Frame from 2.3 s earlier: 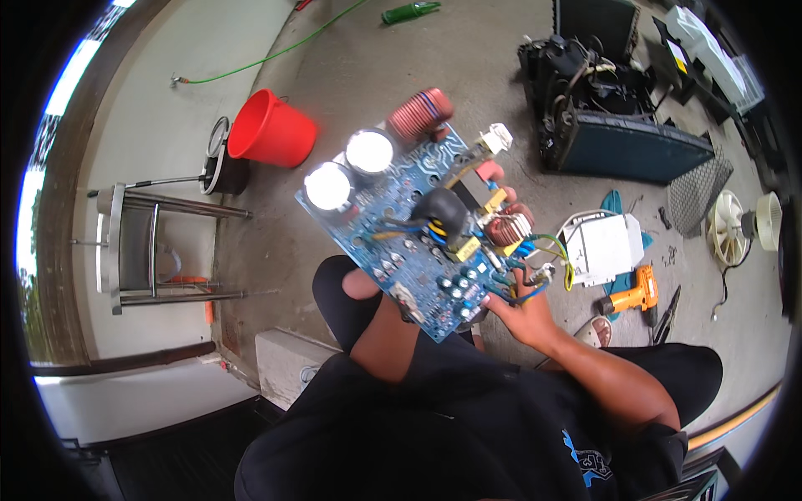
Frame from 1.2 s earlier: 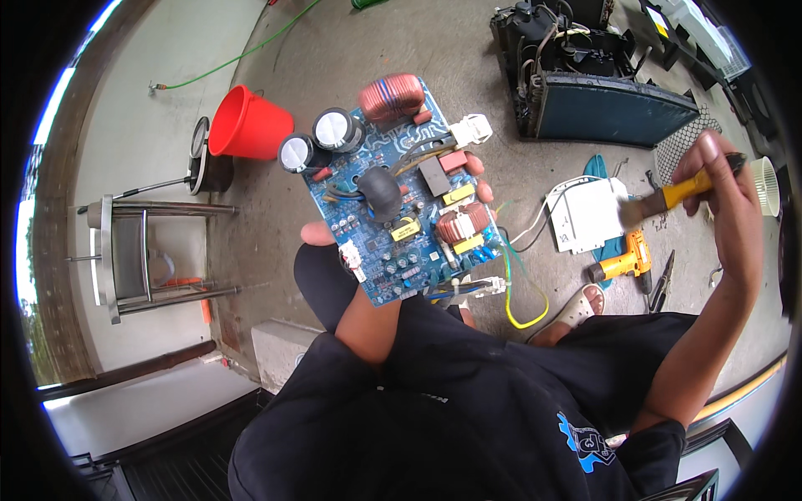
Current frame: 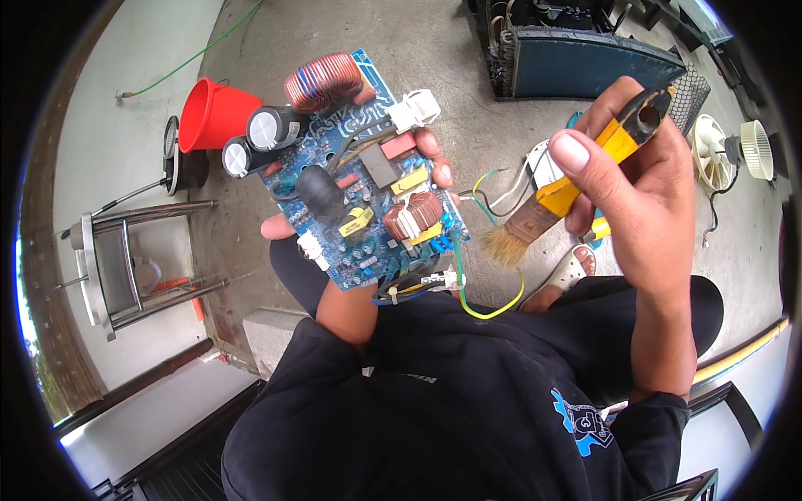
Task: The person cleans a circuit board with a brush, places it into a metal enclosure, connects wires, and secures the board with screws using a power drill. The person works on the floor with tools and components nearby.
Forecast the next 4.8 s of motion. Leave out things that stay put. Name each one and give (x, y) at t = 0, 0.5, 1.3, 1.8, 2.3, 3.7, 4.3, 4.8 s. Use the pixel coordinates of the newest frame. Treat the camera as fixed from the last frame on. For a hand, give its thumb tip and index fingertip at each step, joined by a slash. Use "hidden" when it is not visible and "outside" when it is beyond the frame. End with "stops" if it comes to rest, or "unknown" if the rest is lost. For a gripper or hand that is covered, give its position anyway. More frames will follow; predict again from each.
blue circuit board: (353, 185) (350, 186) (380, 175) (388, 182) (372, 171) (416, 186) (421, 193) (417, 186)
yellow-handled paintbrush: (570, 182) (589, 166) (581, 159) (604, 137) (560, 227) (644, 81) (603, 103) (607, 141)
left hand: (267, 244)/(379, 91) (266, 239)/(394, 86) (302, 226)/(439, 105) (297, 239)/(439, 107) (271, 228)/(432, 109) (314, 242)/(489, 137) (327, 250)/(489, 151) (315, 242)/(463, 124)
right hand: (560, 142)/(590, 147) (619, 108)/(639, 120) (672, 123)/(662, 117) (606, 118)/(610, 125) (540, 188)/(550, 186) (657, 44)/(649, 69) (598, 42)/(601, 62) (596, 84)/(595, 109)

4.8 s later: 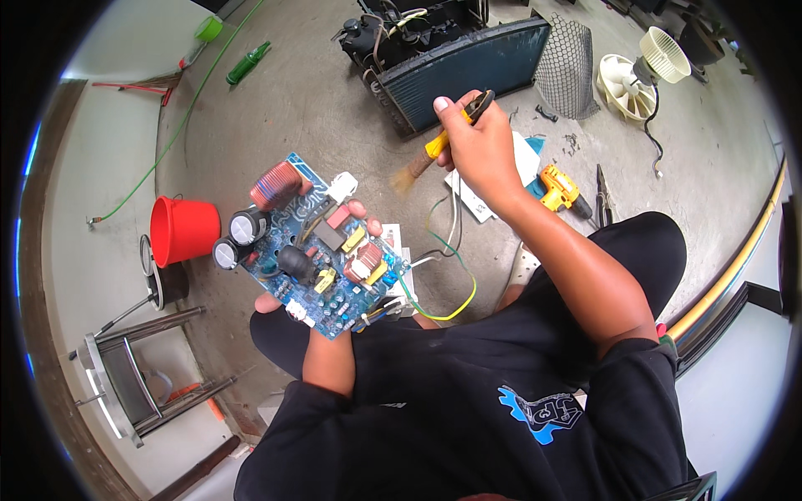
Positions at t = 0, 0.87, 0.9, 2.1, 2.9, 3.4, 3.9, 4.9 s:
blue circuit board: (313, 250) (311, 254) (309, 255) (253, 249) (284, 221) (341, 185) (352, 181) (378, 171)
yellow-handled paintbrush: (435, 148) (449, 189) (451, 189) (480, 246) stops
left hand: (257, 313)/(333, 190) (259, 319)/(316, 194) (258, 318)/(319, 192) (237, 296)/(242, 185) (329, 259)/(238, 197) (394, 245)/(272, 174) (399, 224)/(295, 165) (419, 201)/(331, 161)
right hand: (430, 99)/(444, 119) (448, 137)/(459, 165) (441, 140)/(454, 167) (481, 246)/(489, 222) (368, 228)/(337, 171) (391, 212)/(371, 170) (402, 184)/(384, 171) (397, 141)/(399, 159)

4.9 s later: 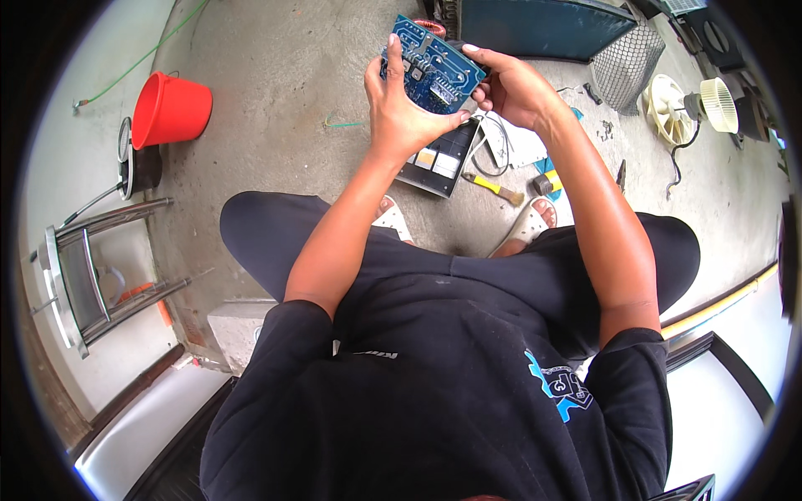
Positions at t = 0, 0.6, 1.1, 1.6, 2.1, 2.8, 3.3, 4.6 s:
blue circuit board: (432, 69) (416, 75) (402, 106) (413, 110) (476, 46) (482, 34) (480, 27) (455, 48)
metal enclosure box: (439, 158) (439, 158) (439, 158) (439, 158) (436, 145) (442, 146) (423, 71) (416, 73)
left hand: (462, 117)/(389, 38) (457, 120)/(370, 48) (344, 65)/(359, 67) (366, 133)/(361, 142) (408, 125)/(393, 118) (401, 152)/(408, 135) (376, 111)/(371, 69) (367, 114)/(361, 86)
right hand: (466, 47)/(459, 66) (441, 51)/(438, 66) (411, 94)/(420, 98) (426, 89)/(427, 92) (519, 30)/(505, 28) (543, 24)/(530, 22) (546, 20)/(539, 21) (491, 53)/(481, 54)

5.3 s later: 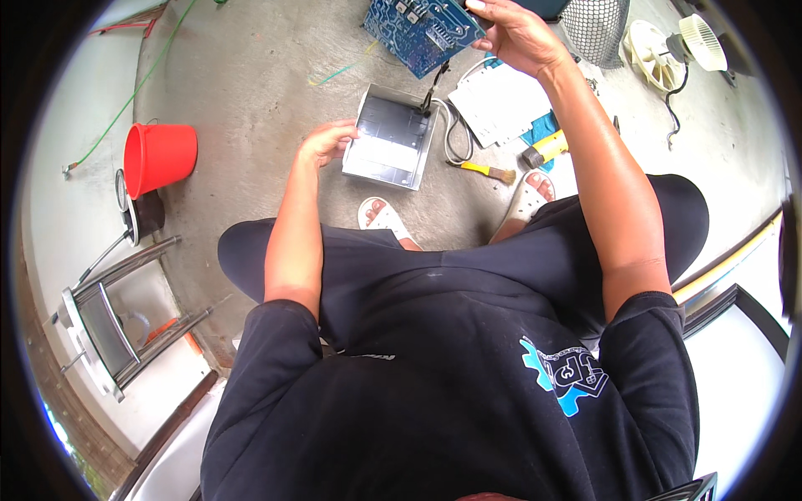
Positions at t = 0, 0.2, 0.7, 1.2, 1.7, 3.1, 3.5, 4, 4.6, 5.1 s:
blue circuit board: (421, 29) (424, 24) (389, 55) (349, 125) (383, 173) (393, 155) stops
left hand: (358, 133)/(364, 125) (370, 139)/(379, 130) (363, 128)/(362, 124) (291, 85)/(319, 100) (358, 194)/(355, 170) (366, 196)/(369, 183) (364, 192)/(366, 183) stops
right hand: (472, 1)/(467, 4) outside (425, 32)/(424, 32) (379, 139)/(376, 117) (399, 218)/(390, 200) (406, 200)/(404, 182) (405, 193)/(396, 177) (452, 99)/(436, 91) (439, 99)/(440, 97) (444, 83)/(450, 85)

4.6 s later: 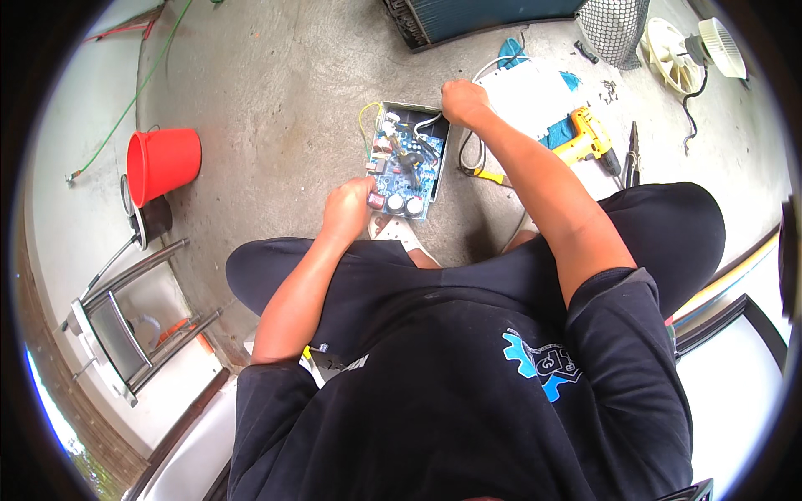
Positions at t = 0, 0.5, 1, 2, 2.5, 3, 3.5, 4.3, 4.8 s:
blue circuit board: (403, 167) (403, 167) (406, 162) (410, 151) (412, 146) (412, 141) (413, 141) (419, 143) (420, 140)
left hand: (367, 197)/(373, 193) (370, 198)/(372, 188) (370, 194)/(377, 186) (376, 188)/(384, 171) (382, 176)/(391, 165) (386, 174)/(393, 155) (386, 172)/(391, 155) (391, 173)/(394, 174) (399, 172)/(397, 174)
right hand: (450, 102)/(451, 99) (455, 85)/(461, 86) (461, 86)/(467, 92) (469, 76)/(469, 82) (469, 77)/(468, 84) (467, 79)/(466, 84) (463, 78)/(464, 83) (457, 78)/(465, 78) (450, 92)/(461, 77)

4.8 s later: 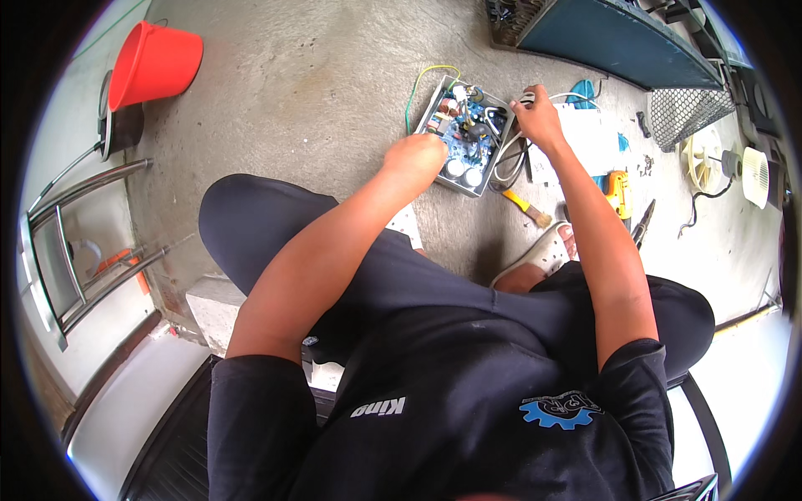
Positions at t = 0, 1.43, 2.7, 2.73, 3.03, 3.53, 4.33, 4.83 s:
white and black cables: (515, 140) (509, 140) (519, 148) (520, 148) (519, 143) (505, 137) (488, 137) (487, 137)
left hand: (433, 163)/(429, 163) (441, 129)/(440, 111) (454, 112)/(446, 101) (465, 114)/(455, 105) (485, 133)/(473, 118) (477, 131)/(477, 112) (483, 118)/(476, 119) (484, 115)/(472, 112)
right hand: (512, 102)/(526, 93) (500, 117)/(512, 91) (511, 107)/(511, 107) (510, 108)/(511, 108) (509, 103)/(508, 104) (504, 96)/(499, 95) (486, 95)/(483, 98) (491, 95)/(488, 85)

